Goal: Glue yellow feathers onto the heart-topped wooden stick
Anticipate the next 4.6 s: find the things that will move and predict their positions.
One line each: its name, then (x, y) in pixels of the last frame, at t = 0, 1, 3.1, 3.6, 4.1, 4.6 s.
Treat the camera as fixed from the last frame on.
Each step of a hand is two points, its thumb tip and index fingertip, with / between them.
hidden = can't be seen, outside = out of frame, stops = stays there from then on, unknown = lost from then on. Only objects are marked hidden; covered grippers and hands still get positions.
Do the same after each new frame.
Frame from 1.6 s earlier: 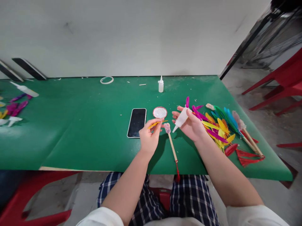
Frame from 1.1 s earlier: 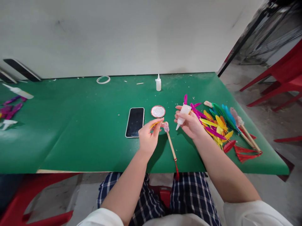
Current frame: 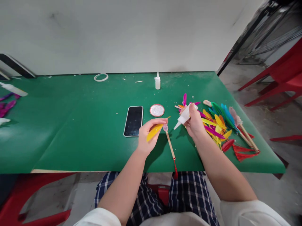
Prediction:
yellow feather: (155, 131) (160, 138) (165, 125) (165, 127) (164, 130) (160, 137)
white glue bottle: (185, 116) (187, 115) (185, 121) (186, 120) (184, 122) (180, 123)
left hand: (164, 125)/(165, 123) (168, 132)/(170, 137) unknown
right hand: (193, 102)/(182, 113) (188, 105)/(182, 112) (179, 114)/(180, 115) (178, 115)/(180, 115) (177, 116)/(179, 117) (172, 120)/(175, 122)

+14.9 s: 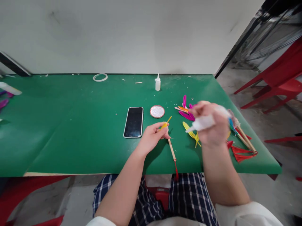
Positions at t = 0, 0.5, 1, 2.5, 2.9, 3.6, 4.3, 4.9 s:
white glue bottle: (206, 121) (205, 126) (204, 131) (186, 113) (186, 113) (185, 112) (182, 113) (186, 106)
left hand: (169, 127)/(170, 125) (168, 127)/(169, 125) (164, 124)/(166, 122) (168, 128)/(170, 125) stops

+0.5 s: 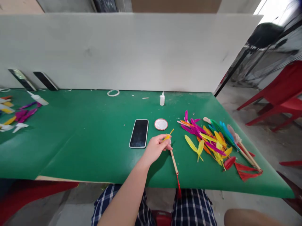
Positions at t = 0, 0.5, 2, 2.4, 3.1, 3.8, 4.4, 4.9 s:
yellow feather: (167, 137) (164, 135) (168, 138) (168, 138) (170, 138) (169, 137) (169, 137) (159, 133)
white glue bottle: (201, 139) (201, 143) (186, 127) (187, 127) (186, 126) (183, 127) (186, 121) (176, 127)
left hand: (171, 139)/(172, 138) (167, 136)/(169, 134) (171, 140)/(173, 138) (172, 140)/(173, 138) (173, 142)/(175, 138) (172, 141)/(174, 136) (172, 141)/(174, 135) (164, 136)/(164, 130)

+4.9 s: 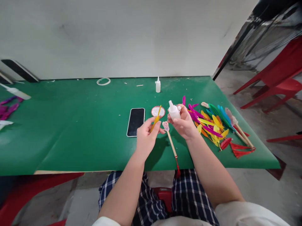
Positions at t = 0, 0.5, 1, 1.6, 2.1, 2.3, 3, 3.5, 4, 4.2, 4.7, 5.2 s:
yellow feather: (156, 120) (157, 121) (161, 123) (162, 124) (167, 129) (171, 134) (158, 125) (157, 128) (163, 135) (162, 137) stops
white glue bottle: (174, 111) (168, 116) (173, 112) (172, 116) (173, 112) (173, 110) (180, 115) stops
heart-topped wooden stick with red tassel: (171, 143) (171, 143) (171, 143) (171, 143) (171, 143) (171, 143) (171, 143) (170, 136) (180, 143) (182, 143) (185, 144) (185, 145)
left hand: (161, 122)/(161, 117) (161, 125)/(161, 118) (162, 125)/(165, 120) (163, 126)/(168, 131) (168, 131)/(173, 137) (172, 136)/(176, 137) (159, 125)/(159, 125) (157, 129)/(159, 129) (160, 136)/(165, 135) (161, 137)/(167, 138) (165, 139)/(170, 141) (166, 141)/(170, 142)
right hand: (174, 120)/(177, 109) (167, 124)/(173, 113) (170, 119)/(175, 106) (168, 122)/(173, 112) (169, 118)/(174, 108) (171, 113)/(175, 106) (176, 120)/(181, 110) (170, 142)/(169, 135) (176, 145)/(175, 137) (175, 146)/(174, 134) (181, 150)/(179, 143) (181, 149)/(177, 144)

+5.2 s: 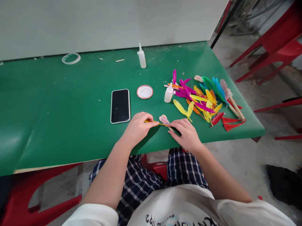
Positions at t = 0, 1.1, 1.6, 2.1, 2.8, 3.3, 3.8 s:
yellow feather: (151, 122) hidden hidden hidden (139, 120) stops
left hand: (154, 123)/(159, 124) (157, 125)/(164, 125) (157, 126)/(164, 126) (156, 125)/(164, 125) (161, 125)/(164, 126) stops

